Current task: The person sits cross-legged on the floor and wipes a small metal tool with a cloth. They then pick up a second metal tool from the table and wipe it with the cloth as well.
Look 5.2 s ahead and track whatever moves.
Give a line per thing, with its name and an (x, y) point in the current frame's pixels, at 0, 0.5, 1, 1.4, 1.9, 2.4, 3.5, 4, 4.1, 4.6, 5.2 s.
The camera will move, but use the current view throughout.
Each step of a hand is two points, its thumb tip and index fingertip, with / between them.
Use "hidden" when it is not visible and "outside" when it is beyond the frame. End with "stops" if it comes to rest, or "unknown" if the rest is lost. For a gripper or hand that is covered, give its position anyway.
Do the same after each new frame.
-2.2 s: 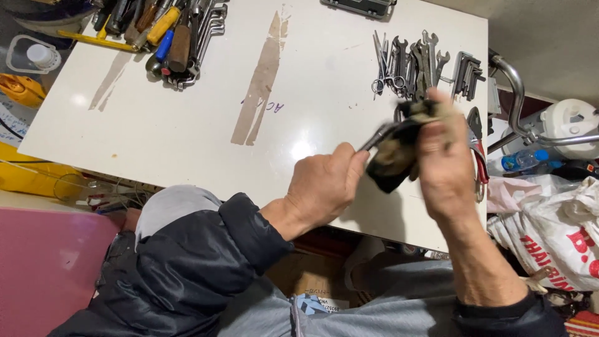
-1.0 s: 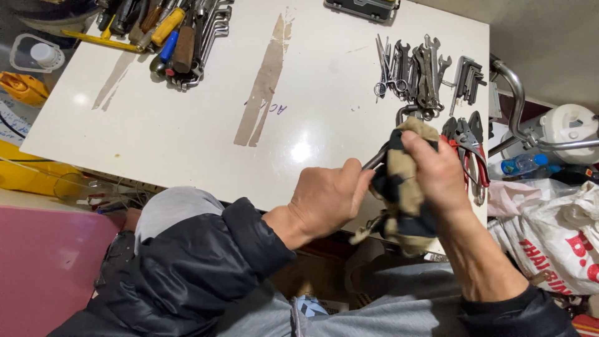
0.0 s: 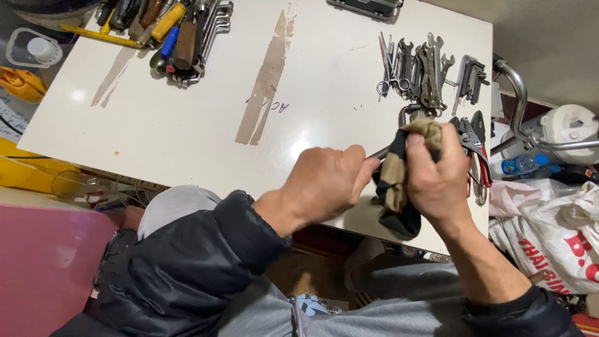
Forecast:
L-shaped metal socket wrench: (380, 154) (373, 137) (368, 165) (375, 168) (374, 166) (376, 170) (376, 156) (380, 158) (379, 157) (379, 159) (370, 149)
black and tan striped cloth: (401, 176) (420, 137) (389, 187) (389, 189) (402, 194) (396, 182) (386, 188) (396, 190) (392, 187) (408, 181) (392, 151)
left hand: (376, 158)/(354, 176) (367, 151)/(347, 171) (372, 174)/(348, 180) (370, 174)/(347, 183) (373, 182)/(351, 183) (377, 181)/(354, 187) (371, 160)/(381, 176) (383, 175)/(364, 170) (378, 167)/(364, 174) (385, 179)/(362, 173) (366, 157)/(355, 178)
right hand: (411, 137)/(411, 132) (464, 117)/(448, 98) (398, 132)/(405, 148) (408, 135)/(416, 144) (403, 135)/(423, 155) (416, 133)/(423, 147) (401, 146)/(408, 133) (411, 132)/(399, 142) (414, 129)/(414, 160) (425, 132)/(407, 136) (413, 149)/(412, 123)

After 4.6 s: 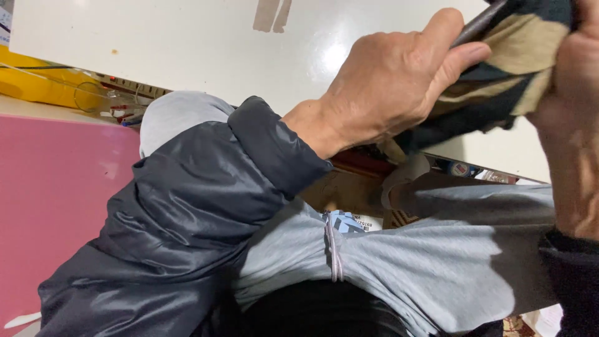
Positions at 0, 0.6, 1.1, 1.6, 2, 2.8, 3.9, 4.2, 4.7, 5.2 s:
L-shaped metal socket wrench: (479, 23) (461, 11) (484, 26) (479, 14) (462, 12) (480, 32) (535, 28) (505, 25) (527, 17) outside
black and tan striped cloth: (501, 73) (491, 18) (502, 63) (509, 37) (500, 14) (502, 37) (537, 46) (500, 42) (549, 46) outside
left hand: (482, 59)/(442, 53) (452, 24)/(423, 65) (463, 56)/(430, 65) (462, 27)/(426, 75) (452, 15)/(450, 55) (464, 47)/(434, 91) (511, 22)/(454, 85) (476, 47)/(440, 79) (498, 19)/(461, 77) (487, 16)/(454, 78)
right hand: outside (533, 11)/outside outside/(542, 18) outside outside outside (572, 13)/outside outside outside outside

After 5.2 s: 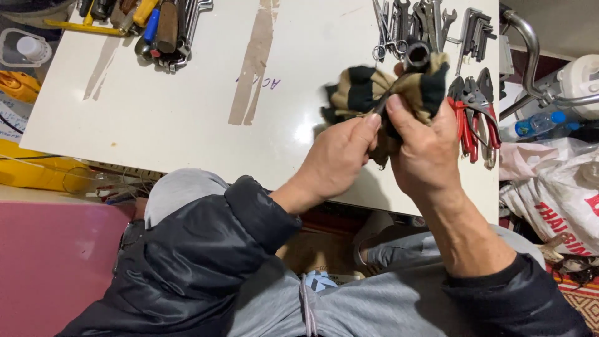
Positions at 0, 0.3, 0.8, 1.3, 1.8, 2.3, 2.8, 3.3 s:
L-shaped metal socket wrench: (381, 105) (378, 98) (386, 108) (387, 109) (352, 90) (344, 90) (353, 118) (378, 120)
black and tan striped cloth: (384, 95) (383, 95) (368, 103) (367, 108) (364, 130) (361, 141) (367, 95) (387, 104)
left hand: (374, 117)/(368, 152) (367, 114)/(372, 148) (375, 122)/(374, 154) (373, 122)/(369, 153) (341, 109)/(355, 130) (333, 106)/(348, 128) (346, 127)/(346, 149) (370, 128)/(368, 162)
right hand: (390, 99)/(388, 85) (383, 100)/(390, 84) (388, 92)/(406, 77) (383, 95)/(397, 82) (373, 116)/(378, 107) (366, 145)/(360, 128) (356, 109)/(374, 79) (385, 104)/(397, 90)

